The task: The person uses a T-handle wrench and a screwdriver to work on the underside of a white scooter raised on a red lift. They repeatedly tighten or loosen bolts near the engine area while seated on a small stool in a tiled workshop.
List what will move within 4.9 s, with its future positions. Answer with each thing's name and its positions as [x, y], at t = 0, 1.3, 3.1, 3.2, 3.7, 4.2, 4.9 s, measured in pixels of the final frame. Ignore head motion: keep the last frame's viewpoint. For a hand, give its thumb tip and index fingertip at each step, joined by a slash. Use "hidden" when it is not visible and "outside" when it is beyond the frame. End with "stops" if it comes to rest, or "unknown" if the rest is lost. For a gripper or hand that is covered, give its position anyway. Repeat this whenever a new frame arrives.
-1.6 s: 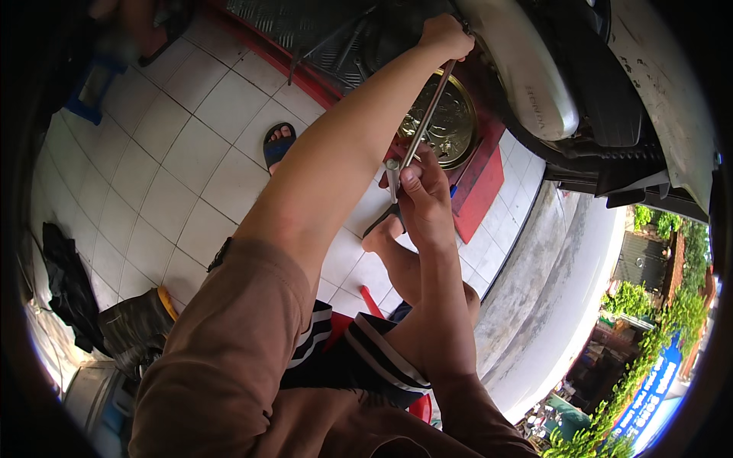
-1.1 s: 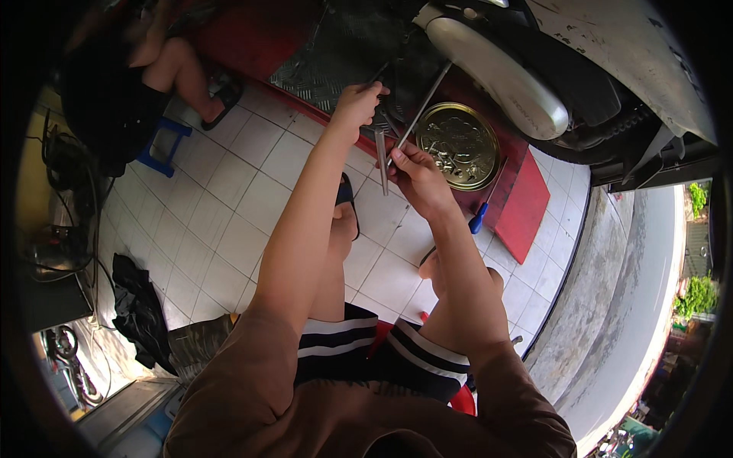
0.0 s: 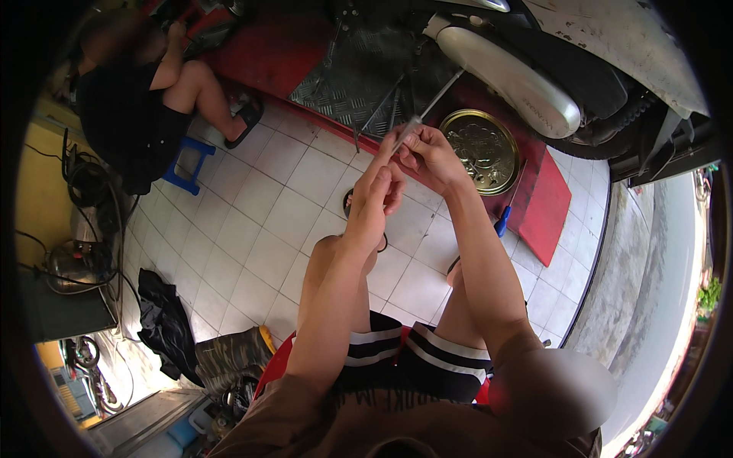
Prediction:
steel T-handle wrench: [432, 105] [425, 119] stops
left hand: [387, 164]/[415, 151] [366, 156]/[399, 175] [401, 167]/[419, 191] [393, 163]/[420, 190] [419, 166]/[419, 146] [365, 149]/[385, 148] [385, 147]/[386, 139]
right hand: [403, 133]/[399, 136] [408, 144]/[402, 148] [415, 130]/[407, 135] [415, 130]/[407, 135] [409, 147]/[406, 154] [416, 134]/[410, 141] [419, 130]/[412, 135]

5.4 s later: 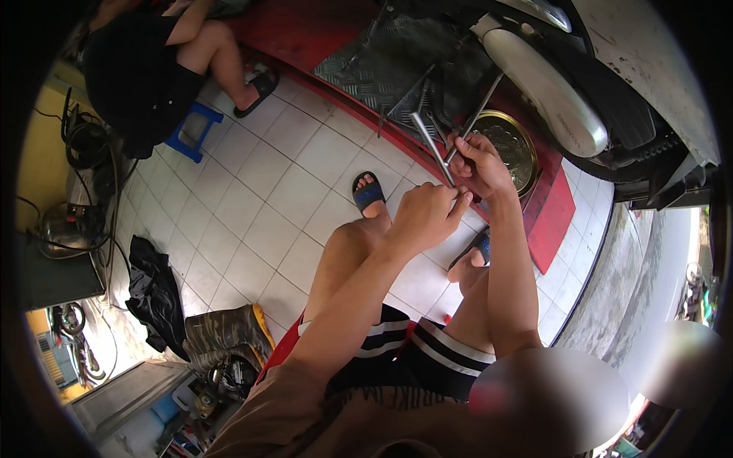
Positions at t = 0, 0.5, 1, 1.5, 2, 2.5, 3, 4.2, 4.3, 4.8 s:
left hand: [461, 200]/[454, 197] [465, 189]/[461, 187] [425, 152]/[472, 193] [431, 152]/[445, 159] [442, 172]/[425, 171] [458, 189]/[472, 166] [458, 170]/[448, 153] [462, 182]/[455, 176] stops
right hand: [458, 135]/[454, 146] [454, 132]/[449, 140] [457, 125]/[448, 132] [455, 126]/[449, 135] [460, 131]/[456, 136] [461, 125]/[455, 134] [464, 131]/[458, 140] stops

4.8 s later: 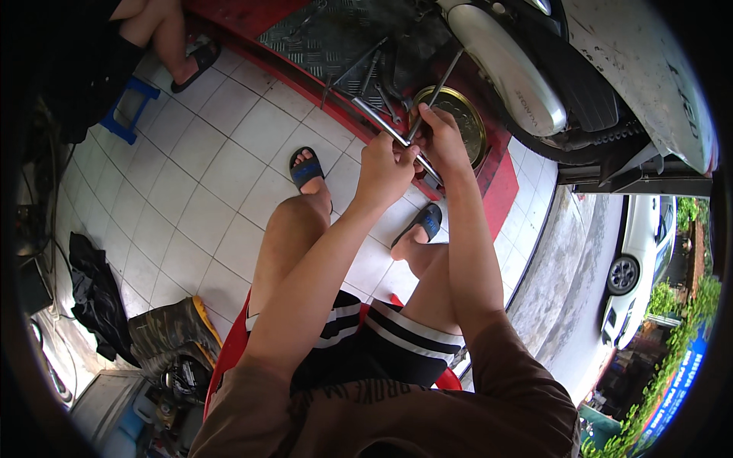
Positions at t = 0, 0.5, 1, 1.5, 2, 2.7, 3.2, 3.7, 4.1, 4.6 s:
steel T-handle wrench: [432, 102] [424, 103] [412, 132] [445, 181] [476, 186] [484, 156] [473, 145] [475, 142] [478, 145] [432, 152]
small metal bolt: hidden hidden hidden hidden [412, 122] [405, 81] [412, 70] [422, 66] [420, 72] [390, 37]
left hand: [416, 147]/[410, 145] [403, 158]/[392, 153] [403, 224]/[391, 209] [416, 143]/[413, 140] [415, 122]/[411, 115] [406, 87]/[404, 81] [415, 76]/[416, 69] [422, 72]/[428, 65] [419, 74]/[428, 70] [389, 49]/[397, 43]
right hand: [422, 104]/[411, 116] [404, 116]/[399, 123] [424, 150]/[421, 149] [461, 190]/[464, 197] [483, 194]/[488, 203] [493, 168]/[495, 181] [486, 161]/[489, 176] [489, 162]/[493, 177] [488, 163]/[491, 176] [439, 169]/[438, 175]

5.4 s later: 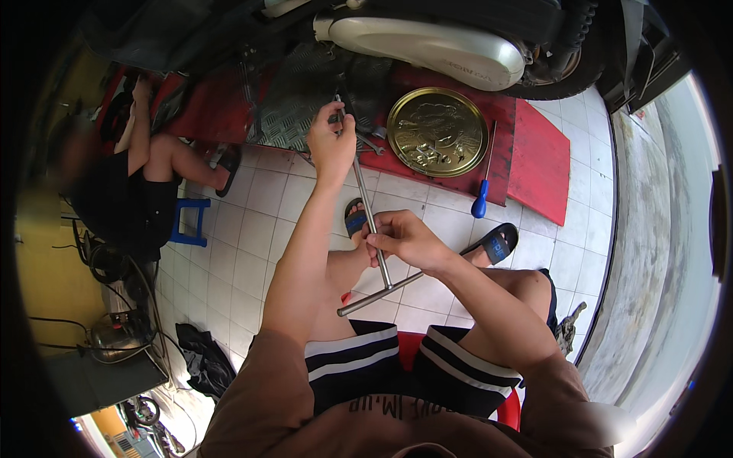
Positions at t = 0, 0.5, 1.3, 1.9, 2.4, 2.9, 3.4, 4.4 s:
steel T-handle wrench: [365, 204] [386, 199] [504, 177] [504, 171] [501, 145] [519, 166] [511, 155] [509, 156]
small metal bolt: [337, 93] [382, 76] [524, 55] [525, 55] hidden hidden hidden hidden
left hand: [345, 116]/[339, 104] [390, 102]/[385, 85] [524, 97]/[523, 70] [525, 94]/[526, 69] [453, 192]/[466, 211] [456, 201]/[450, 210] [488, 267]/[476, 227] [481, 268]/[471, 220]
right hand: [368, 237]/[369, 243] [382, 237]/[378, 237] [499, 193]/[490, 202] [499, 188]/[490, 196] [508, 151]/[493, 160] [497, 206]/[488, 209] [490, 199]/[483, 202] [498, 177]/[484, 175]

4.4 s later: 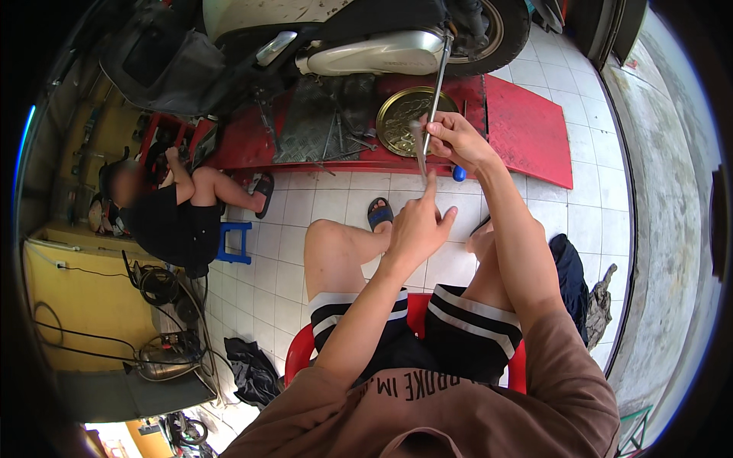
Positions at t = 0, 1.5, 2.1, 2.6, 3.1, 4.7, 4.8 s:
steel T-handle wrench: [434, 108] [439, 102] [439, 102] [444, 102] [444, 102] [445, 109] [446, 121]
left hand: [443, 203]/[423, 165] [448, 211]/[437, 160] [439, 199]/[423, 149] [431, 174]/[445, 149] [415, 176]/[415, 161] [457, 159]/[463, 164] [460, 178]/[469, 182]
right hand: [427, 124]/[423, 128] [434, 114]/[425, 116] [435, 110]/[427, 113] [441, 107]/[432, 113] [442, 104]/[434, 113] [438, 120]/[439, 133] [436, 132]/[438, 148]

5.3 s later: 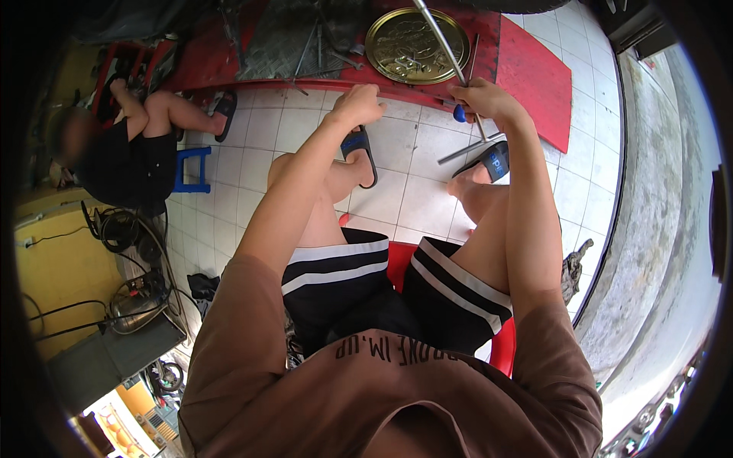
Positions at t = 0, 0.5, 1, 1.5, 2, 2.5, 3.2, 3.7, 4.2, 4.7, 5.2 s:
steel T-handle wrench: [456, 69] [476, 75] [461, 72] [441, 67] [435, 64] [437, 63] [443, 75] [425, 60] [414, 84] [419, 104] [357, 55]
small metal bolt: hidden [363, 57] [378, 44] [355, 36] [357, 38] [358, 34] [364, 54] [350, 23] [375, 0] hidden hidden
left hand: [383, 106]/[376, 90] [384, 72]/[376, 65] [378, 49]/[376, 42] [356, 39]/[359, 31] [364, 37]/[370, 30] [364, 36]/[368, 29] [372, 57]/[381, 38] [365, 27]/[363, 16] [380, 11]/[378, 10] [412, 25]/[408, 10] outside
right hand: [445, 85]/[461, 105] [473, 84]/[491, 105] [467, 73]/[486, 101] [452, 67]/[473, 94] [452, 68]/[471, 92] [453, 67]/[471, 92] [460, 74]/[483, 98] [448, 67]/[463, 96] [418, 92]/[416, 113] [403, 85]/[393, 105] [342, 83]/[344, 101]

